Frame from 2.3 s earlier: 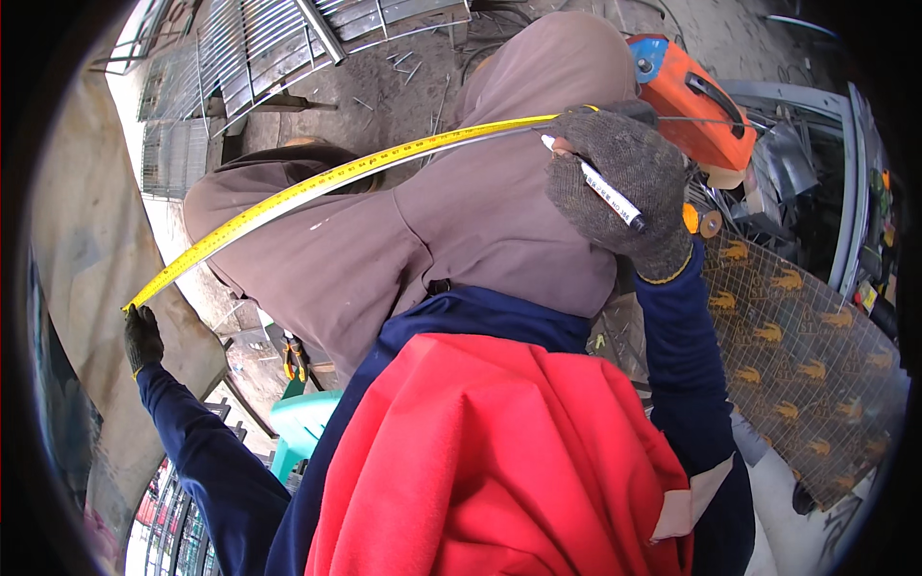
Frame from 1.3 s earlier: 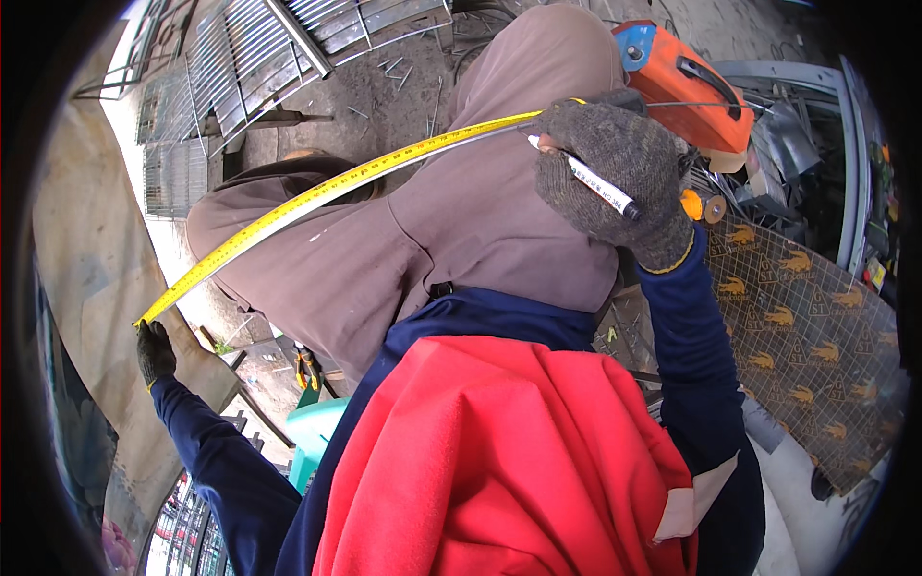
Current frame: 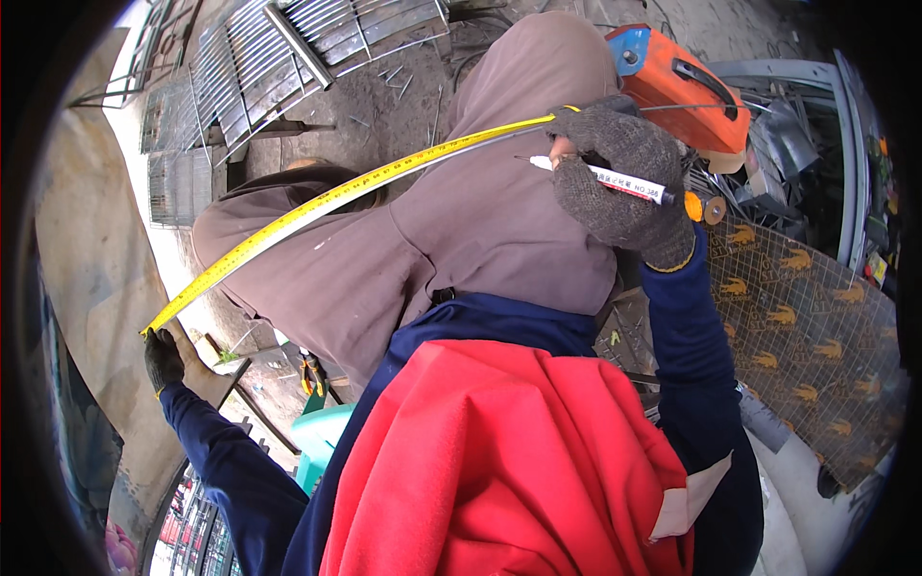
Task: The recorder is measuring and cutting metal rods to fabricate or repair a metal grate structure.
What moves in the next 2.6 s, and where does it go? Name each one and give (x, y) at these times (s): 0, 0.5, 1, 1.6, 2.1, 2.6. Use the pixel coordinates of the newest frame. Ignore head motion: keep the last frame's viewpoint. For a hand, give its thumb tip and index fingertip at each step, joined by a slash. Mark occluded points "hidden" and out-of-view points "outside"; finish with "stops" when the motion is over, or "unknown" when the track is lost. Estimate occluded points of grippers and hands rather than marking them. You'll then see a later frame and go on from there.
yellow tape measure: (367, 180) (348, 182) (333, 192) (312, 222) (260, 248) (260, 248)
white marker pen: (608, 179) (570, 142) (551, 129) (617, 138) (543, 235) (522, 254)
long thin metal rod: (403, 174) (397, 167) (392, 167) (371, 209) (352, 209) (352, 209)
left hand: (163, 334)/(158, 328) (157, 346)/(151, 348) (147, 352)/(147, 350) (160, 348)/(166, 348) (385, 290)/(374, 279) (394, 295)/(385, 272)
right hand: (558, 163)/(559, 141) (563, 96)/(557, 69) (543, 100)/(539, 64) (564, 141)/(575, 79) (453, 306)/(450, 269) (410, 302)/(393, 284)

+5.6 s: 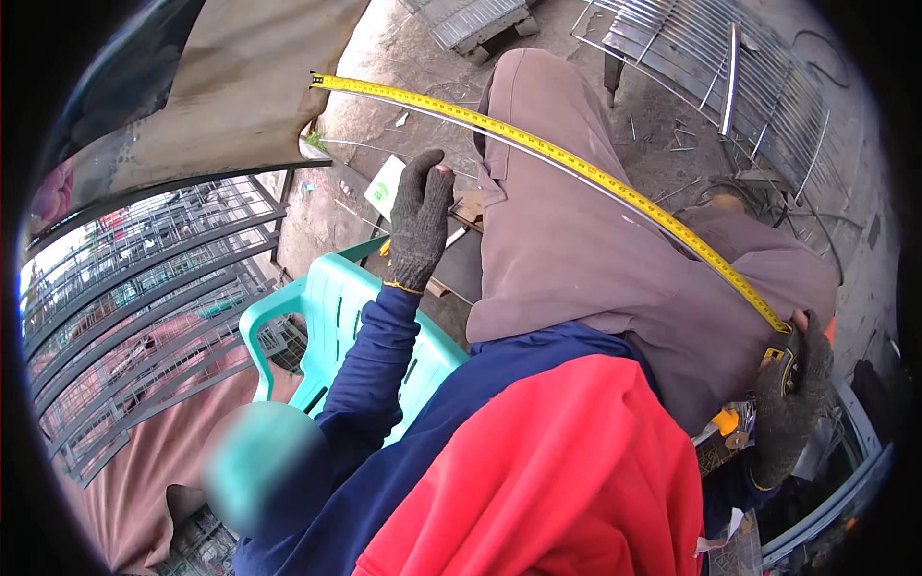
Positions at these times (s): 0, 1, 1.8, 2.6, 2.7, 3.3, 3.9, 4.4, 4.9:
yellow tape measure: (591, 173) (599, 240) (577, 340) (417, 244) (419, 247) (421, 264) stops
long thin metal rod: (576, 176) (576, 176) (576, 176) (576, 176) (576, 176) (576, 176) (703, 228) (762, 111) (768, 120)
left hand: (443, 173)/(446, 168) (370, 81)/(387, 70) (402, 222)/(459, 200) (439, 257)/(405, 237) (442, 259)/(405, 236) (419, 179)/(392, 159) (757, 262)/(762, 247) (793, 140)/(795, 129) (787, 135)/(792, 126)
right hand: (777, 367)/(808, 317) (586, 294)/(645, 211) (514, 346)/(570, 239) (612, 338)/(626, 277) (608, 337)/(622, 277) (699, 352)/(719, 313) (699, 410)/(701, 407) (709, 413)/(702, 418) (695, 388)/(690, 392)

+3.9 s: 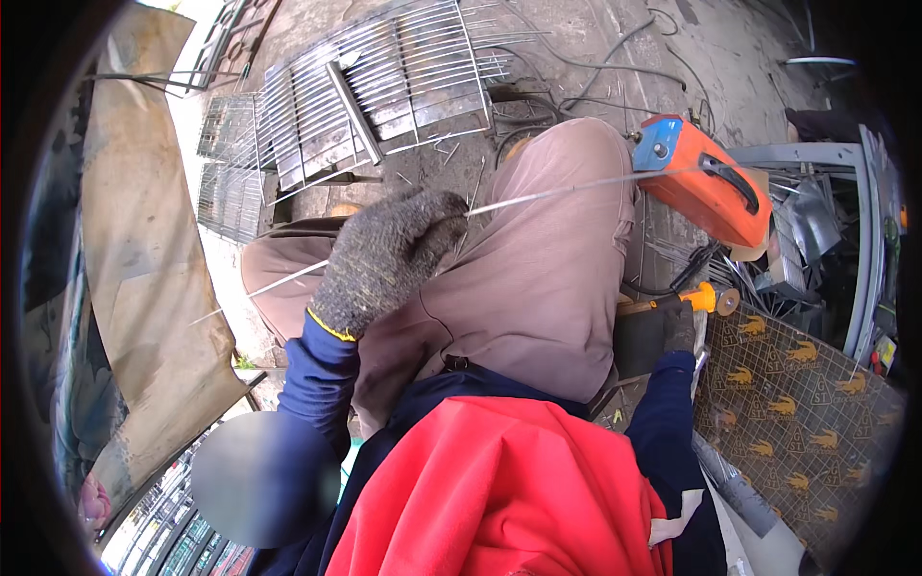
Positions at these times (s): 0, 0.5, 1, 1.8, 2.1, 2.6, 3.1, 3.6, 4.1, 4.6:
long thin metal rod: (473, 212) (438, 64) (439, 68) (370, 115) (370, 115) (370, 115) (370, 115) (445, 71) (429, 116) (425, 125)
yellow angle grinder: (694, 300) (694, 300) (691, 298) (747, 311) (810, 324) (750, 307) (740, 307) (696, 270) (659, 219) (597, 153)
left hand: (451, 229)/(451, 209) (436, 75)/(433, 61) (429, 78)/(428, 64) (493, 93)/(472, 39) (687, 333)/(715, 276) (671, 349)/(683, 314) (519, 128)/(511, 100) (454, 74)/(448, 64) (464, 108)/(461, 97) (465, 107)/(460, 98)
right hand: (667, 309)/(669, 303) (679, 300)/(681, 309) (653, 293)/(656, 298) (726, 305)/(718, 305) (783, 308)/(787, 296) (723, 278)/(726, 271) (708, 302)/(715, 286) (663, 284)/(684, 271) (632, 245)/(660, 231) (587, 196)/(615, 174)

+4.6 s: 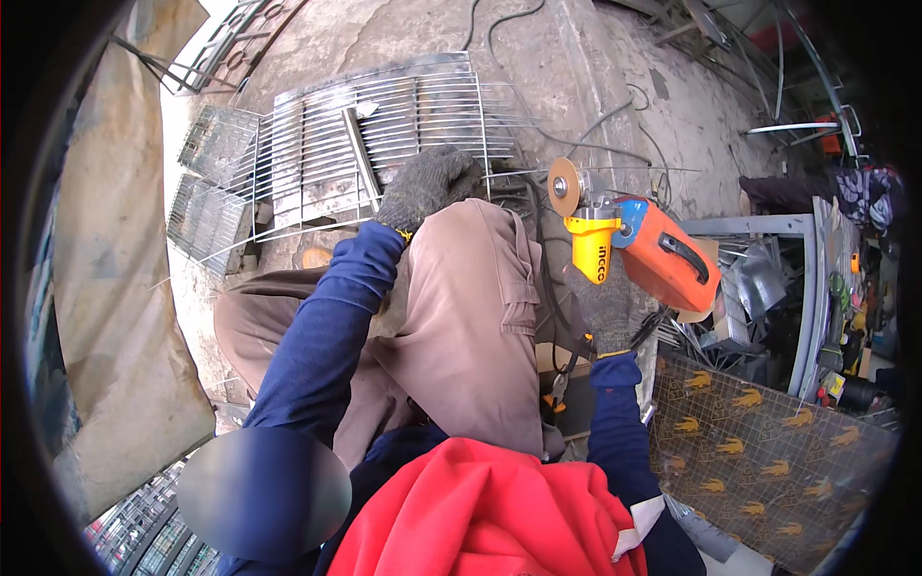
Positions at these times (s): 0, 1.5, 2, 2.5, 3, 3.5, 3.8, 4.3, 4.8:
long thin metal rod: (432, 187) (424, 193) (422, 194) (422, 195) (422, 194) (421, 195) (422, 195) (344, 223) (389, 202)
yellow angle grinder: (591, 242) (587, 231) (587, 231) (587, 234) (589, 236) (587, 236) (588, 237) (593, 247) (613, 277)
left hand: (477, 181)/(472, 170) (477, 181)/(474, 170) (480, 181)/(475, 170) (477, 184)/(475, 170) (479, 182)/(475, 173) (478, 183)/(473, 172) (479, 181)/(474, 172) (478, 184)/(476, 171) (557, 151)/(558, 135)
right hand: (569, 273)/(594, 254) (564, 261)/(590, 238) (563, 261)/(591, 237) (564, 262)/(590, 240) (564, 266)/(591, 243) (564, 265)/(592, 241) (565, 268)/(592, 243) (567, 274)/(590, 257) (587, 305)/(608, 291)

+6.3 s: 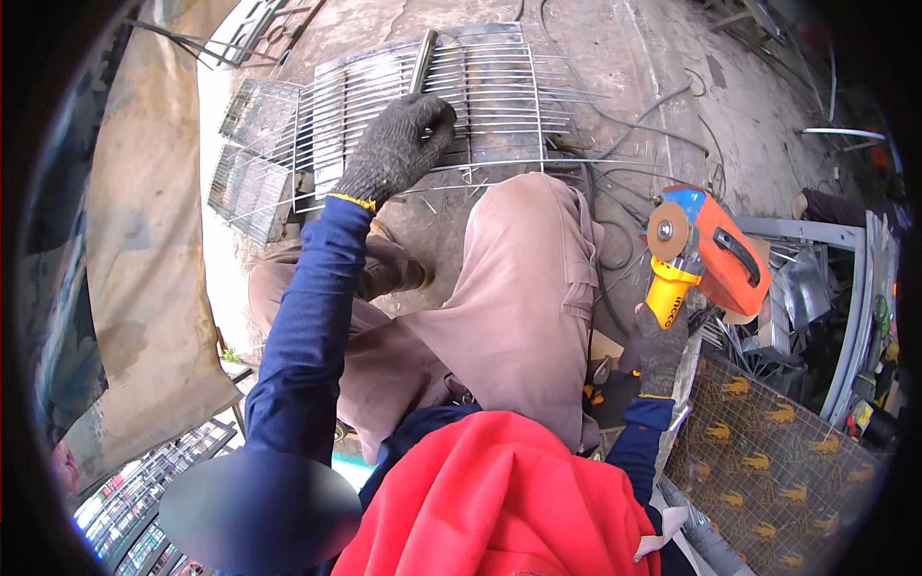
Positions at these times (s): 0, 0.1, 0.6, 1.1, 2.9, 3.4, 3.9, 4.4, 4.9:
long thin metal rod: (483, 164) (483, 164) (486, 163) (501, 151) (532, 150) stops
yellow angle grinder: (668, 287) (670, 287) (670, 285) (671, 287) (642, 235) (631, 227) stops
left hand: (447, 129)/(441, 116) (429, 148)/(429, 138) (357, 184)/(357, 179) (499, 149)/(494, 136) (534, 156)/(533, 139) (533, 159)/(535, 141) (537, 160)/(534, 143) (539, 162)/(538, 143) (540, 168)/(541, 144)
right hand: (639, 308)/(663, 294) (640, 309)/(664, 295) (644, 308)/(665, 294) (641, 310)/(664, 298) (613, 260)/(641, 241) (604, 256)/(634, 232) stops

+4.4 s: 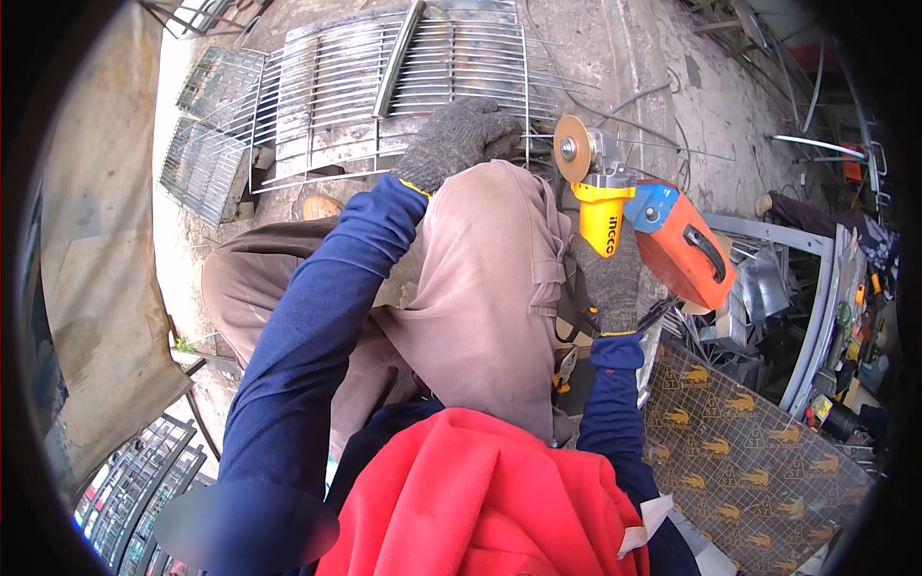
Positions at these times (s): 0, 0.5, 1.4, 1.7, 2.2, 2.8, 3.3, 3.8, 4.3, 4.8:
long thin metal rod: (504, 137) (509, 138) (514, 142) (519, 144) (521, 145) (519, 145) (431, 153) (433, 137) hidden hidden
yellow angle grinder: (601, 210) (603, 214) (609, 215) (610, 218) (612, 222) (614, 224) (612, 221) (640, 263) (672, 287) (690, 312)
left hand: (515, 145)/(515, 125) (515, 150)/(518, 126) (522, 155)/(524, 134) (527, 156)/(525, 137) (527, 160)/(530, 135) (531, 156)/(533, 139) (529, 156)/(532, 138) (526, 137)/(522, 117) (649, 268)/(644, 235) (627, 330)/(632, 307)
right hand: (574, 240)/(602, 218) (577, 243)/(605, 221) (582, 243)/(609, 222) (586, 245)/(612, 224) (587, 249)/(616, 226) (587, 254)/(617, 229) (587, 251)/(616, 226) (609, 281)/(625, 270) (651, 297)/(649, 288) (683, 302)/(685, 292)

